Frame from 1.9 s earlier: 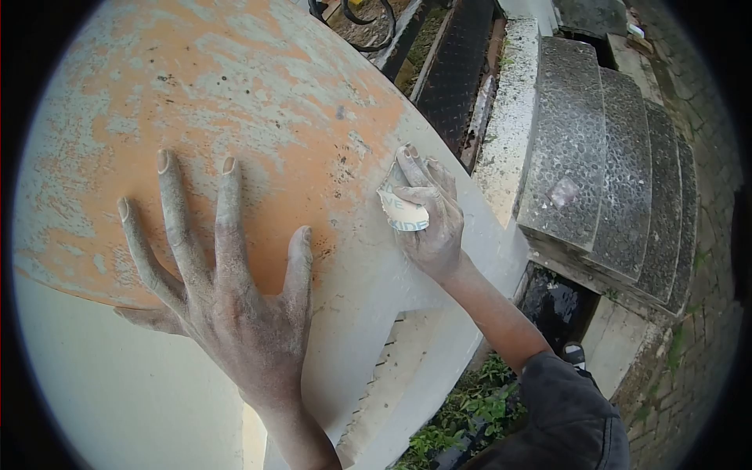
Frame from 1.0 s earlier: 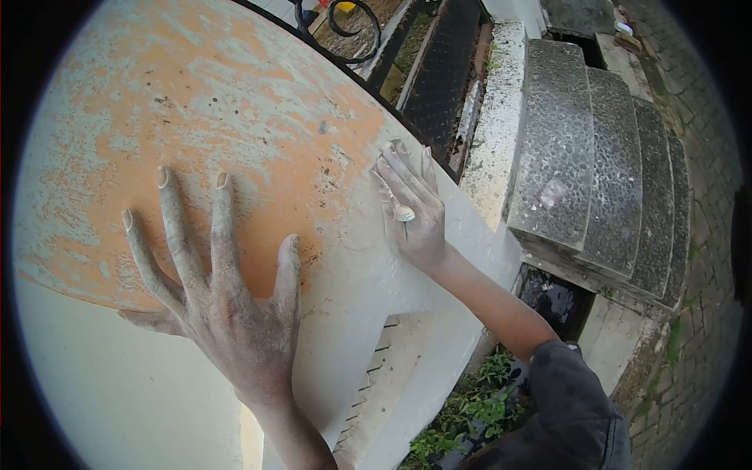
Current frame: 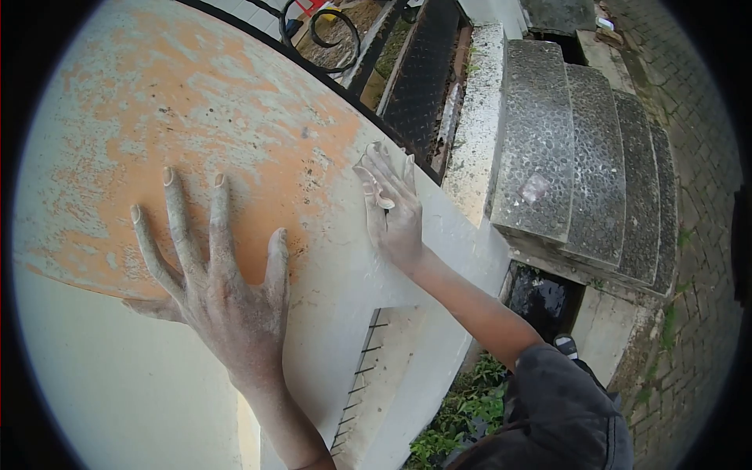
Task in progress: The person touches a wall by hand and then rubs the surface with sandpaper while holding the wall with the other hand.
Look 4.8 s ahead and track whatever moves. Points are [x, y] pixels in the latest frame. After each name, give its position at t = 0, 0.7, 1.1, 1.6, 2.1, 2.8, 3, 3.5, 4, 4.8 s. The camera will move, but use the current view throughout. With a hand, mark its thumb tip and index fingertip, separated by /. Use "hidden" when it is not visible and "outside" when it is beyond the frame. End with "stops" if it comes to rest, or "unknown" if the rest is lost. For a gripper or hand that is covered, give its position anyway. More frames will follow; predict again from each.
folded piece of sandpaper: [375, 183] [366, 199] [390, 148] [356, 269] [395, 156] [367, 185] [402, 161] [382, 166] [389, 143] [383, 150]
right hand: [363, 199]/[354, 171] [353, 207]/[346, 180] [368, 186]/[360, 166] [359, 260]/[342, 240] [380, 183]/[375, 156] [364, 189]/[353, 159] [389, 171]/[388, 142] [372, 175]/[369, 146] [384, 164]/[385, 130] [377, 166]/[372, 134]

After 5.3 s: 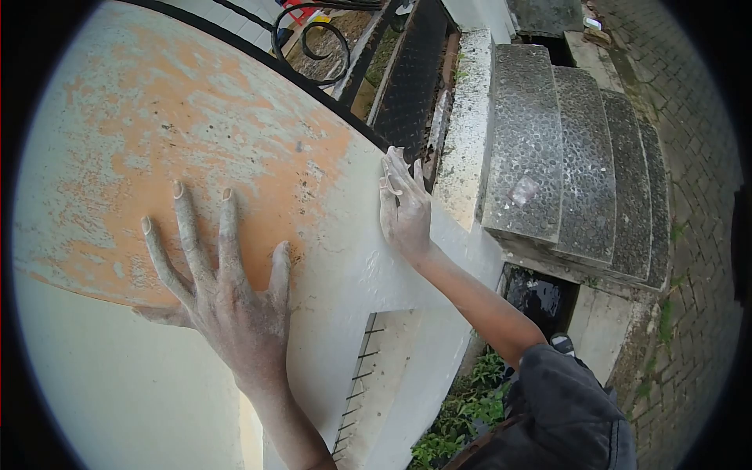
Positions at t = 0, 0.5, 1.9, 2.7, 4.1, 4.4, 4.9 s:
folded piece of sandpaper: [392, 172] [324, 142] [403, 180] [381, 157] [378, 160] [379, 170] [304, 194]
left hand: [273, 251]/[233, 199] [276, 252]/[236, 201] [285, 248]/[237, 200] [289, 246]/[240, 196] [280, 252]/[240, 200] [276, 253]/[236, 201] unknown
right hand: [384, 185]/[382, 157] [328, 157]/[323, 126] [395, 191]/[394, 168] [367, 174]/[367, 143] [360, 178]/[354, 153] [369, 187]/[367, 155] [306, 205]/[291, 173]

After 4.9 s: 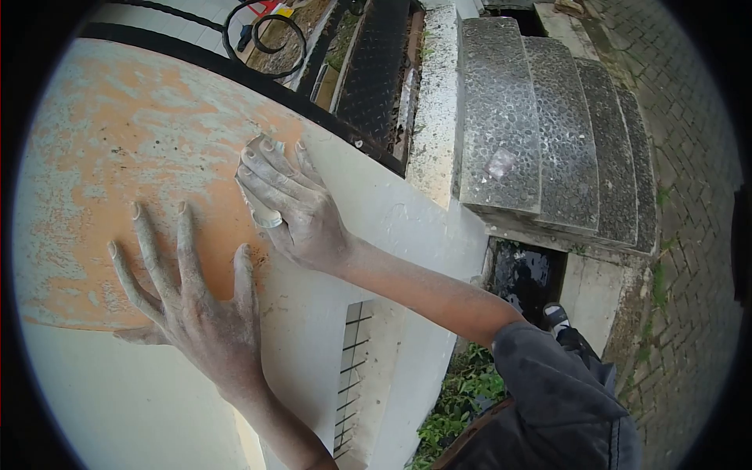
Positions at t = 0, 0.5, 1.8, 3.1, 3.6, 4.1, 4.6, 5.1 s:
folded piece of sandpaper: [259, 194] [354, 159] [315, 251] [288, 269] [333, 212] [330, 169] [309, 240] [355, 160]
right hand: [262, 205]/[242, 174] [329, 181]/[323, 153] [313, 242]/[292, 229] [286, 272]/[268, 267] [331, 228]/[315, 217] [318, 191]/[308, 176] [318, 243]/[302, 236] [340, 192]/[329, 177]

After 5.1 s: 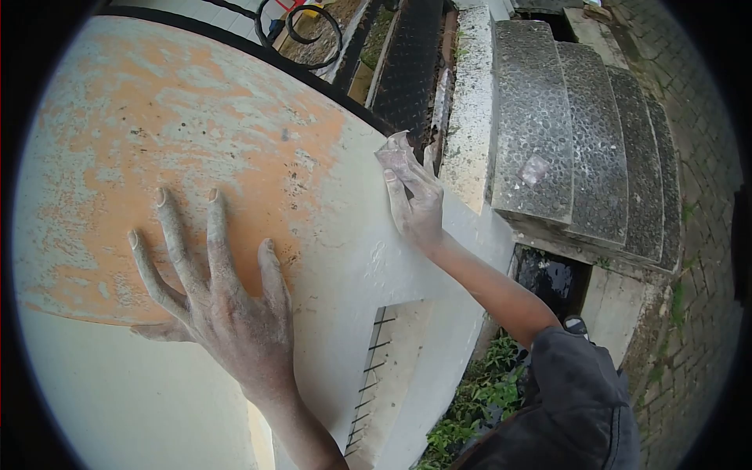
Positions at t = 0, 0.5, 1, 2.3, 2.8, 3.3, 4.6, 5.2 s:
folded piece of sandpaper: [396, 157] [347, 234] [338, 223] [328, 337] [341, 243] [381, 162] [345, 305] [381, 184]
left hand: [254, 253]/[227, 201] [262, 254]/[223, 204] [250, 249]/[222, 205] [279, 366]/[227, 314] [287, 359]/[274, 304] [297, 356]/[283, 302] [301, 352]/[279, 304] [301, 352]/[272, 303]
right hand: [378, 190]/[368, 174] [349, 243]/[334, 227] [343, 235]/[324, 227] [322, 318]/[307, 312] [338, 251]/[320, 247] [369, 179]/[358, 164] [349, 301]/[333, 295] [361, 226]/[351, 212]

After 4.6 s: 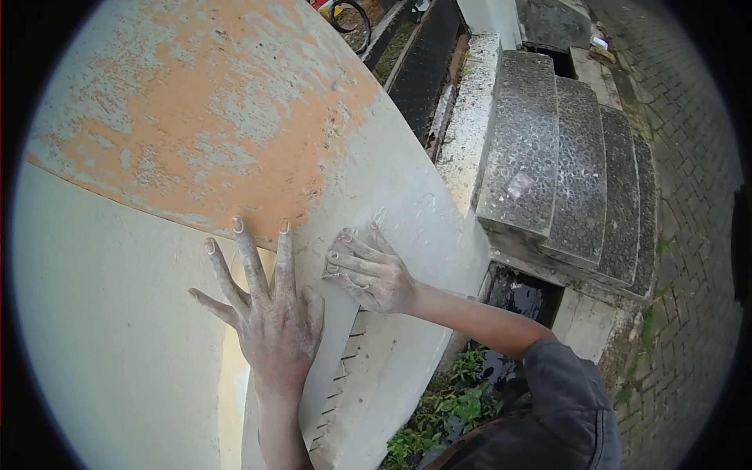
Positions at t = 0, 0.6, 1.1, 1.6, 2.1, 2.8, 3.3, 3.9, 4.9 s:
folded piece of sandpaper: [344, 261] [397, 151] [331, 292] [367, 201] [389, 165] [394, 135] [316, 284] [371, 147] [334, 244]
left hand: [298, 296]/[291, 234] [297, 298]/[285, 230] [271, 297]/[277, 224] [262, 295]/[267, 222] [263, 299]/[269, 225] [265, 305]/[268, 226] [271, 305]/[266, 224] [297, 280]/[240, 228] [279, 306]/[224, 229]
right hand: [349, 257]/[334, 249] [373, 186]/[365, 173] [338, 286]/[322, 284] [363, 211]/[350, 202] [377, 184]/[367, 172] [375, 166]/[365, 151] [320, 269]/[304, 260] [353, 166]/[347, 142] [338, 255]/[320, 254]

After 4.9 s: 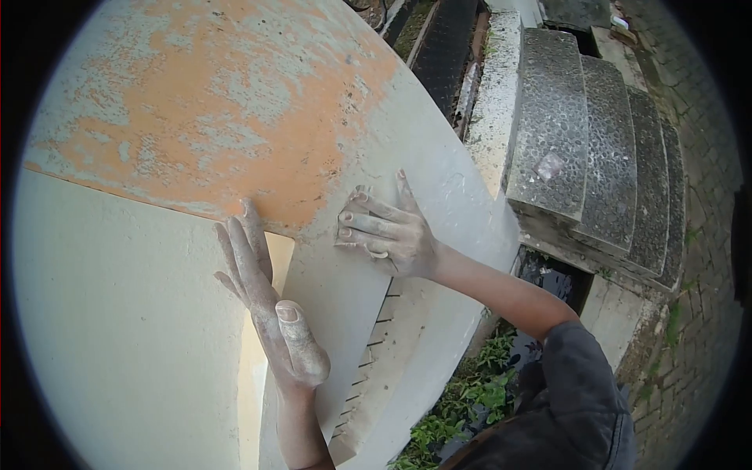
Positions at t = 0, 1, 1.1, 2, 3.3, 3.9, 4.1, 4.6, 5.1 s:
folded piece of sandpaper: [357, 228] [399, 144] [349, 283] [387, 196] [380, 58] [439, 115] [406, 83] [444, 123] [348, 88]
left hand: [291, 299]/[234, 216] [324, 286]/[260, 211] unknown
right hand: [362, 240]/[343, 239] [385, 164]/[376, 146] [358, 271]/[345, 265] [390, 211]/[378, 203] [382, 84]/[382, 64] [425, 124]/[425, 104] [398, 104]/[394, 79] [425, 122]/[424, 106] [353, 115]/[350, 90]

